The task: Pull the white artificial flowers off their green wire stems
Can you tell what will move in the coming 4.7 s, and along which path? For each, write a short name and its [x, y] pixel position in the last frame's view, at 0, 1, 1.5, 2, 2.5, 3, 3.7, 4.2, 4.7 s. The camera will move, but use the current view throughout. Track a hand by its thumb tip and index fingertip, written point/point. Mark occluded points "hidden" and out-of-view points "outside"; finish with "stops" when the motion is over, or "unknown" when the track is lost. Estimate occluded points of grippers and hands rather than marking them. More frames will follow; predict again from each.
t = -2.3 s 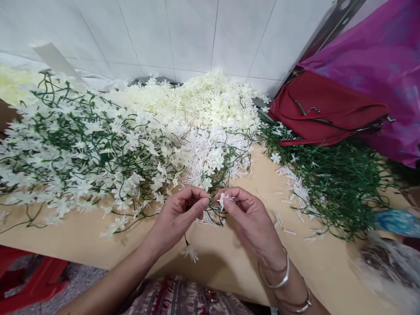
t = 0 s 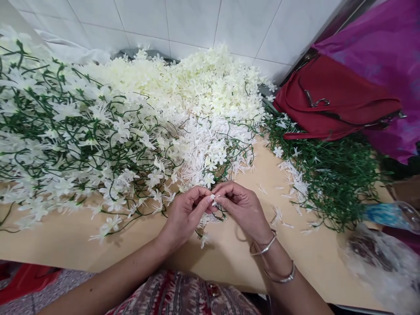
white artificial flower: hidden hidden hidden [213, 168] [226, 174] [225, 176] [215, 171] [215, 169] [230, 184]
left hand: [213, 196]/[214, 200] [160, 169]/[144, 147] [207, 161]/[206, 159] [213, 168]/[211, 163] [222, 176]/[222, 169] [222, 179]/[225, 176] [219, 172]/[218, 165] [218, 170]/[216, 170] [226, 183]/[225, 185]
right hand: [215, 196]/[216, 198] [251, 178]/[244, 176] [248, 177]/[243, 178] [247, 174]/[245, 172] [239, 175]/[236, 174] [240, 176]/[236, 176] [247, 175]/[245, 172] [247, 175]/[244, 171] [227, 187]/[226, 182]

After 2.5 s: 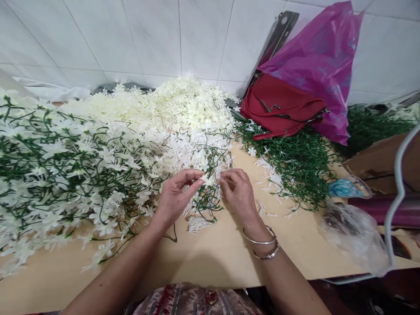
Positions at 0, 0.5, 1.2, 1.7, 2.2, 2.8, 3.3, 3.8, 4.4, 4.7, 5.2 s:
white artificial flower: [207, 179] [206, 180] [198, 178] [197, 177] [212, 188] [212, 185] [211, 185] [220, 184] hidden hidden hidden
white artificial flower: hidden hidden hidden hidden hidden hidden hidden [198, 174] [201, 179] [202, 176] [206, 179]
left hand: [203, 181]/[203, 176] [204, 184]/[206, 181] [200, 178]/[200, 173] [199, 177]/[198, 177] [209, 187]/[208, 189] [209, 188]/[211, 180] [209, 186]/[206, 191] [197, 172]/[194, 177] [201, 177]/[201, 176] [200, 177]/[200, 172] [203, 182]/[204, 175]
right hand: [221, 178]/[218, 178] [222, 179]/[218, 180] [227, 177]/[225, 175] [226, 177]/[223, 174] [209, 190]/[208, 186] [215, 184]/[215, 178] [210, 190]/[209, 180] [220, 183]/[220, 181] [222, 179]/[219, 176] [229, 177]/[228, 180] [214, 185]/[212, 187]

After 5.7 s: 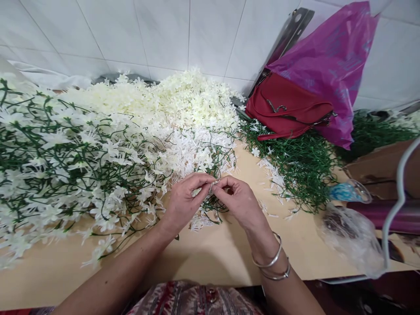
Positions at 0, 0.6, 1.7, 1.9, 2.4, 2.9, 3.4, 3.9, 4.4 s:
white artificial flower: [213, 185] [213, 185] [211, 180] [213, 182] [210, 181] [235, 172] [233, 173] [228, 175] [226, 175]
left hand: [209, 185]/[216, 182] [210, 184]/[213, 180] [214, 185]/[213, 176] [212, 186]/[211, 181] [208, 182]/[211, 183] [201, 168]/[199, 159] [210, 166]/[215, 162] [201, 154]/[204, 147] [199, 135]/[200, 132]
right hand: [212, 187]/[215, 192] [210, 185]/[220, 194] [217, 179]/[215, 180] [218, 180]/[214, 182] [217, 182]/[213, 182] [241, 172]/[240, 173] [237, 172]/[237, 175] [232, 172]/[232, 176] [230, 173]/[229, 176]

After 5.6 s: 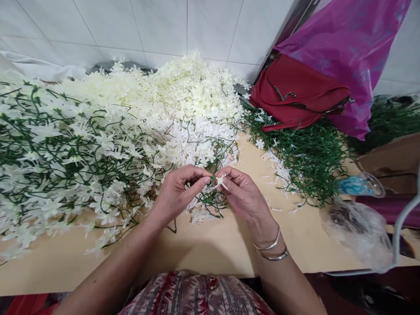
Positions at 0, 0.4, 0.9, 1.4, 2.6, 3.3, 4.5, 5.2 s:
white artificial flower: [220, 182] [218, 184] [214, 183] [215, 181] [211, 180] hidden hidden hidden
left hand: [208, 179]/[212, 178] [211, 182]/[212, 187] [212, 183]/[212, 186] [213, 180]/[212, 183] [211, 181]/[209, 185] [194, 166]/[182, 154] [204, 173]/[204, 174] [203, 171]/[202, 171]
right hand: [219, 179]/[218, 179] [217, 182]/[218, 181] [212, 181]/[215, 181] [214, 179]/[215, 178] [209, 180]/[215, 180] [216, 176]/[209, 176] [229, 173]/[226, 174] [218, 173]/[222, 173]

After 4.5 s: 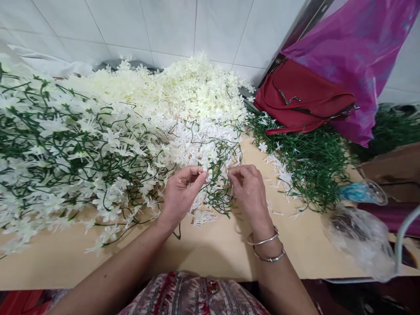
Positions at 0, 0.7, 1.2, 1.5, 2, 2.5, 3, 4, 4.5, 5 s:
white artificial flower: [208, 175] [208, 174] [213, 176] [214, 177] [230, 173] [223, 175] [225, 178] [222, 177] [219, 179] [215, 180]
left hand: [208, 174]/[208, 175] [207, 171]/[206, 172] [215, 175]/[213, 176] [214, 177]/[214, 175] [212, 173]/[214, 166] [208, 174]/[212, 172] [213, 179]/[216, 172] [211, 179]/[217, 176] [212, 182]/[214, 182] [211, 183]/[212, 185]
right hand: [232, 174]/[229, 176] [222, 174]/[226, 175] [218, 175]/[218, 175] [217, 177]/[215, 179] [229, 172]/[231, 173] [219, 176]/[223, 178] [221, 177]/[226, 178] [219, 177]/[222, 179] [215, 179]/[218, 181] [211, 182]/[216, 183]

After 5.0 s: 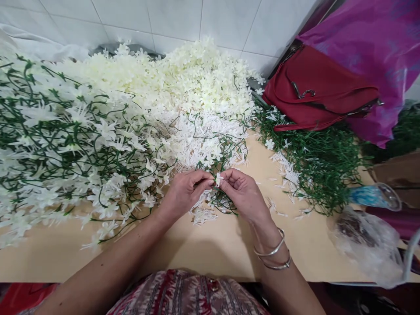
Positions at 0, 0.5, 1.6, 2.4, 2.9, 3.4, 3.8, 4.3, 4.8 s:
branched green wire stem: hidden hidden hidden hidden hidden [230, 165] [230, 165] [224, 167] [242, 169]
left hand: [214, 181]/[215, 183] [213, 181]/[214, 183] [213, 180]/[216, 181] [213, 178]/[218, 174] unknown
right hand: [214, 180]/[219, 181] [213, 180]/[218, 181] [219, 178]/[222, 178] [225, 176]/[225, 175] [225, 173]/[226, 172] [228, 170]/[228, 173] [235, 168]/[228, 164] [238, 168]/[236, 169] [275, 159]/[274, 164]

